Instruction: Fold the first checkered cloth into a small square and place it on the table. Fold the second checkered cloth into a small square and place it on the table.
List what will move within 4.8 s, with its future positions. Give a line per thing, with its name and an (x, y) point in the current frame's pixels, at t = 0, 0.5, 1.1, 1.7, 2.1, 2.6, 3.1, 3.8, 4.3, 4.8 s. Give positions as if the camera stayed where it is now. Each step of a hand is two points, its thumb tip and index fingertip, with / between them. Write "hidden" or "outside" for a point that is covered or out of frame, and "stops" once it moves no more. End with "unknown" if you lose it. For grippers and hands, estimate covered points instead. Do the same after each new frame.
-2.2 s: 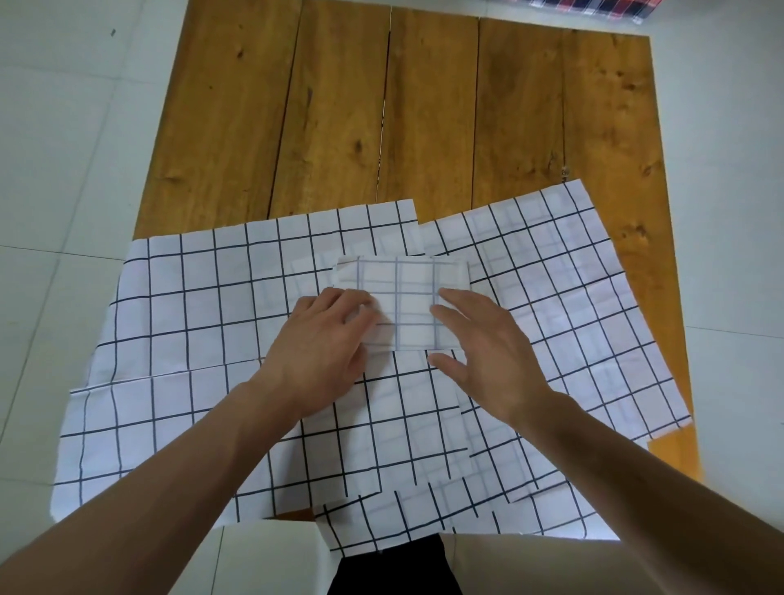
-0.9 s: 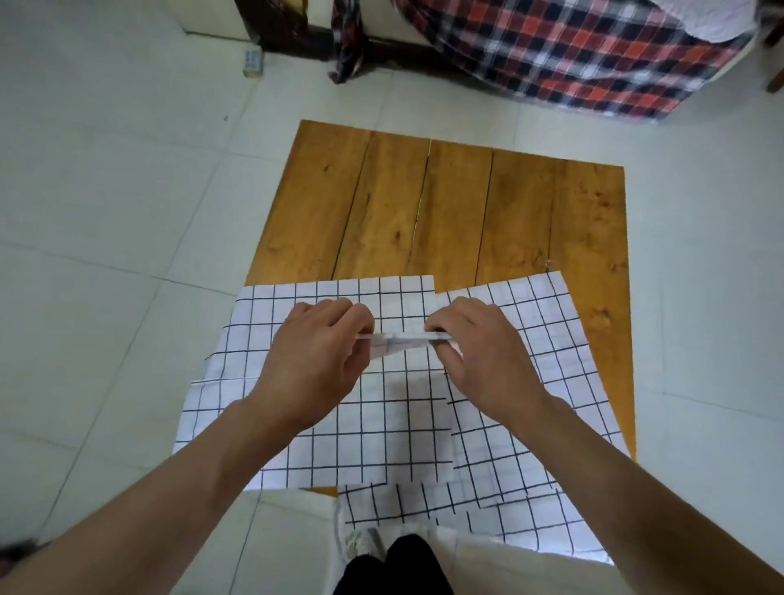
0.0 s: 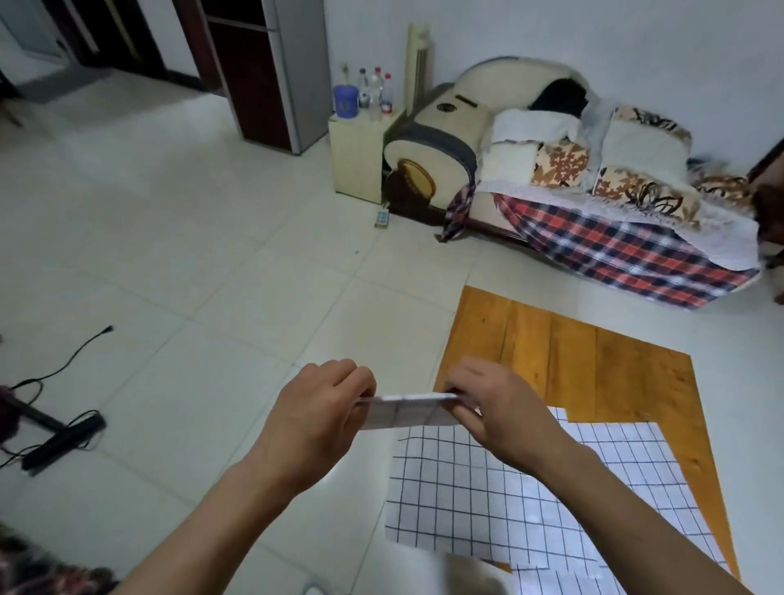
small folded white checkered cloth: (407, 410) (290, 302) (339, 151) (409, 111) (458, 154) (518, 207) (509, 271) (494, 319) stops
left hand: (361, 401)/(361, 404) (239, 298)/(236, 290) (315, 134)/(315, 126) (409, 100)/(405, 94) (463, 140)/(459, 131) (524, 191)/(523, 181) (526, 259)/(526, 255) (507, 307)/(523, 307) (564, 268)/(580, 271) (582, 226)/(599, 239)
right hand: (449, 405)/(448, 401) (331, 295)/(330, 294) (364, 154)/(364, 155) (426, 119)/(427, 123) (477, 169)/(478, 170) (535, 225)/(534, 224) (514, 289)/(518, 288) (496, 331)/(512, 343) (552, 281)/(585, 293) (547, 230)/(571, 256)

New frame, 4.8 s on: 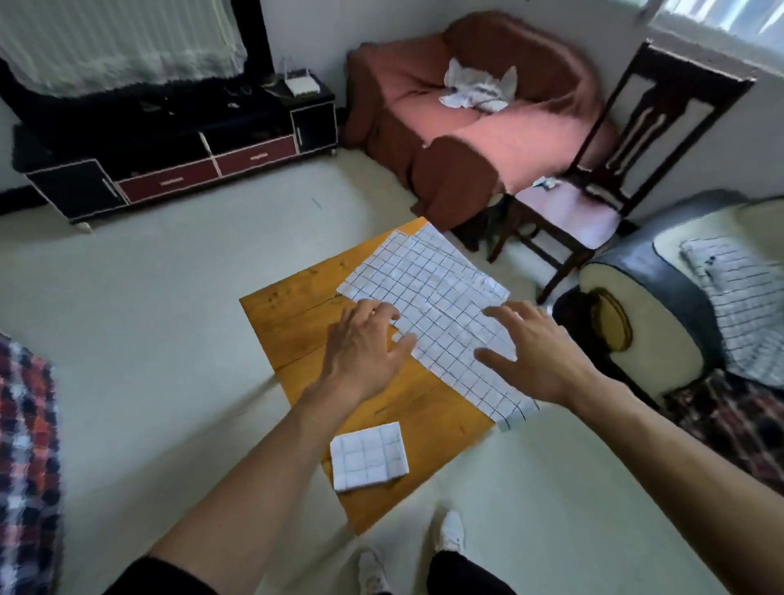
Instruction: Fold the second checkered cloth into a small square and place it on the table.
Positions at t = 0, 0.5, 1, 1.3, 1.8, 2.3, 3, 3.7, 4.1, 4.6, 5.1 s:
left hand: (414, 332)/(399, 315) (661, 366)/(640, 339) outside outside/(761, 292) (699, 249)/(680, 241) (668, 252)/(648, 249) (573, 298)/(556, 297) (545, 368)/(531, 369) (560, 391)/(527, 383) (553, 407)/(520, 383) (537, 384)/(535, 381)
right hand: (473, 350)/(484, 304) (768, 410)/(781, 362) outside outside (759, 251)/(744, 232) (700, 213)/(676, 198) (615, 268)/(589, 257) (571, 334)/(551, 327) (584, 388)/(543, 365) (571, 365)/(554, 364) (551, 336)/(551, 338)

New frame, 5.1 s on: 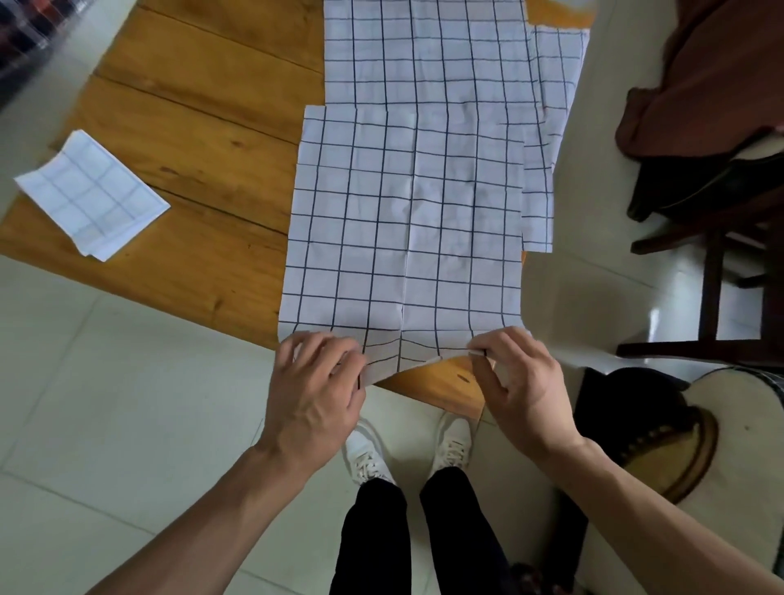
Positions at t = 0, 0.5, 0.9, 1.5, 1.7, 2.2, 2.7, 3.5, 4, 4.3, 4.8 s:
white cloth with black grid lines: (409, 236) (407, 207) (420, 184) (421, 172) (415, 180) stops
left hand: (350, 372)/(356, 367) (291, 295)/(289, 304) (303, 166)/(301, 181) (334, 109)/(339, 106) (338, 110)/(338, 109) (348, 114)/(348, 107) (357, 128)/(360, 111) (382, 239)/(384, 208) (394, 249)/(395, 221) (395, 245)/(396, 218) (388, 242)/(394, 216)
right hand: (478, 353)/(474, 354) (500, 285)/(500, 286) (520, 188)/(511, 191) (507, 132)/(504, 132) (494, 131)/(492, 134) (494, 136)/(490, 130) (492, 144)/(492, 123) (443, 214)/(445, 187) (497, 252)/(516, 210) (511, 257)/(525, 223) (524, 251)/(528, 219)

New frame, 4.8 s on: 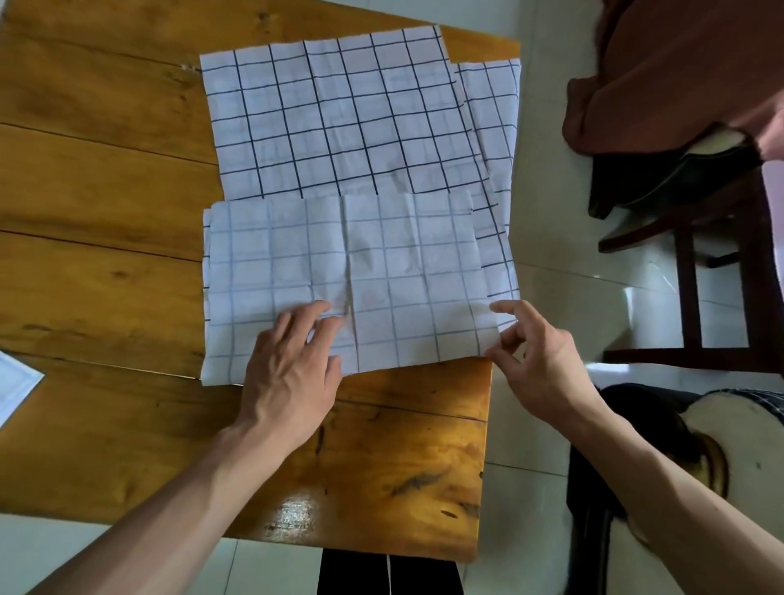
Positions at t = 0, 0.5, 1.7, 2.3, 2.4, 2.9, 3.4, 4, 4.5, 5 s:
left hand: (330, 363)/(332, 328) (339, 363)/(336, 322) (367, 369)/(341, 322) (366, 367)/(340, 320) (366, 367)/(340, 320) (368, 359)/(340, 316) (310, 374)/(296, 330) (238, 390)/(246, 340) (228, 394)/(233, 337) (223, 405)/(246, 346)
right hand: (492, 346)/(490, 306) (409, 332)/(416, 295) (435, 358)/(435, 299) (502, 342)/(466, 290) (520, 342)/(465, 286) (376, 339)/(365, 287) (370, 344)/(366, 285) (333, 356)/(362, 275) (327, 353)/(356, 274) (306, 373)/(341, 275)

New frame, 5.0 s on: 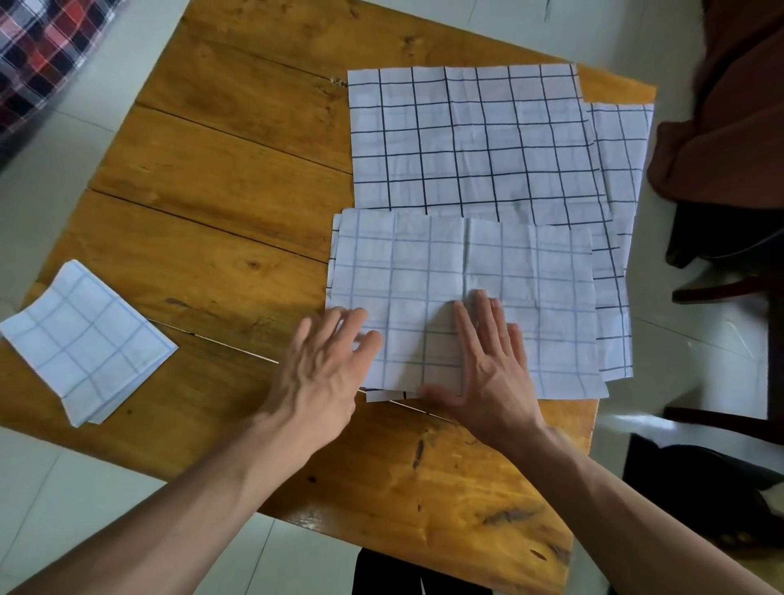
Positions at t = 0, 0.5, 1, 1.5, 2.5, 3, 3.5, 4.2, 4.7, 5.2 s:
white cloth with black grid lines: (463, 304) (464, 303) (463, 304) (465, 302) (439, 307) (499, 364) (528, 369) (529, 311) (518, 303) (520, 300)
left hand: (331, 402)/(360, 350) (341, 385)/(358, 360) (332, 346)/(354, 325) (370, 337)/(379, 334) (372, 365)/(375, 368) (498, 450)/(506, 459) (439, 413)/(435, 378) (443, 357)/(434, 330) (441, 336)/(416, 286) (442, 325)/(419, 280)
right hand: (415, 386)/(463, 296) (416, 384)/(465, 295) (415, 382)/(467, 295) (416, 392)/(445, 303) (460, 329)/(454, 325) (558, 447)/(553, 416) (643, 451)/(596, 408) (606, 337)/(623, 366) (601, 350)/(619, 311) (610, 346)/(616, 318)

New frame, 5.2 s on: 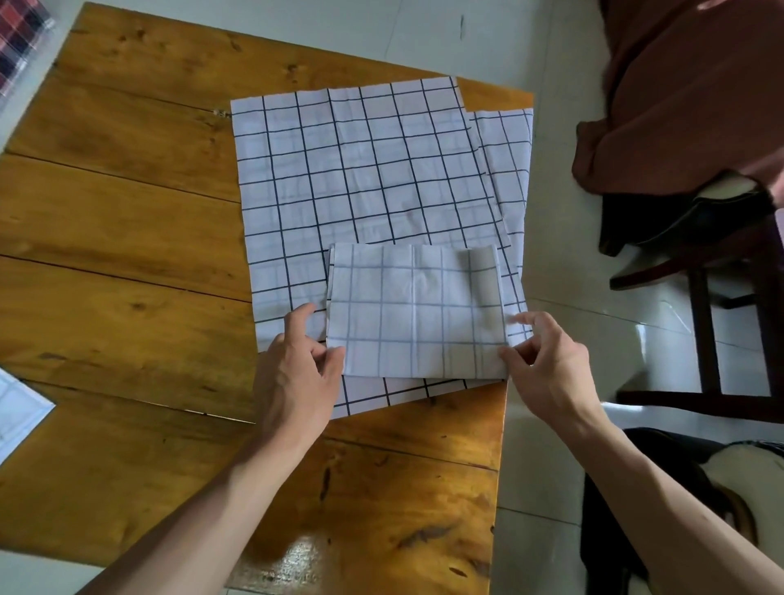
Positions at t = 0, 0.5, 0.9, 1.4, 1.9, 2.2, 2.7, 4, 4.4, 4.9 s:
white cloth with black grid lines: (415, 310) (413, 311) (413, 311) (413, 311) (413, 311) (413, 311) (413, 311) (375, 336) (353, 356) (352, 361)
left hand: (340, 345)/(310, 302) (338, 354)/(332, 349) (364, 369)/(335, 352) (363, 372)/(335, 352) (358, 366)/(412, 319) (374, 367)/(408, 326) (382, 394)/(395, 341) (319, 409)/(317, 381) (258, 419)/(272, 406) (296, 449)/(296, 429)
right hand: (507, 346)/(511, 317) (504, 348)/(510, 331) (397, 366)/(398, 332) (439, 359)/(460, 301) (435, 364)/(466, 269) (435, 368)/(464, 256) (442, 374)/(460, 294) (387, 378)/(383, 379) (397, 391)/(394, 388) (424, 399)/(406, 377)

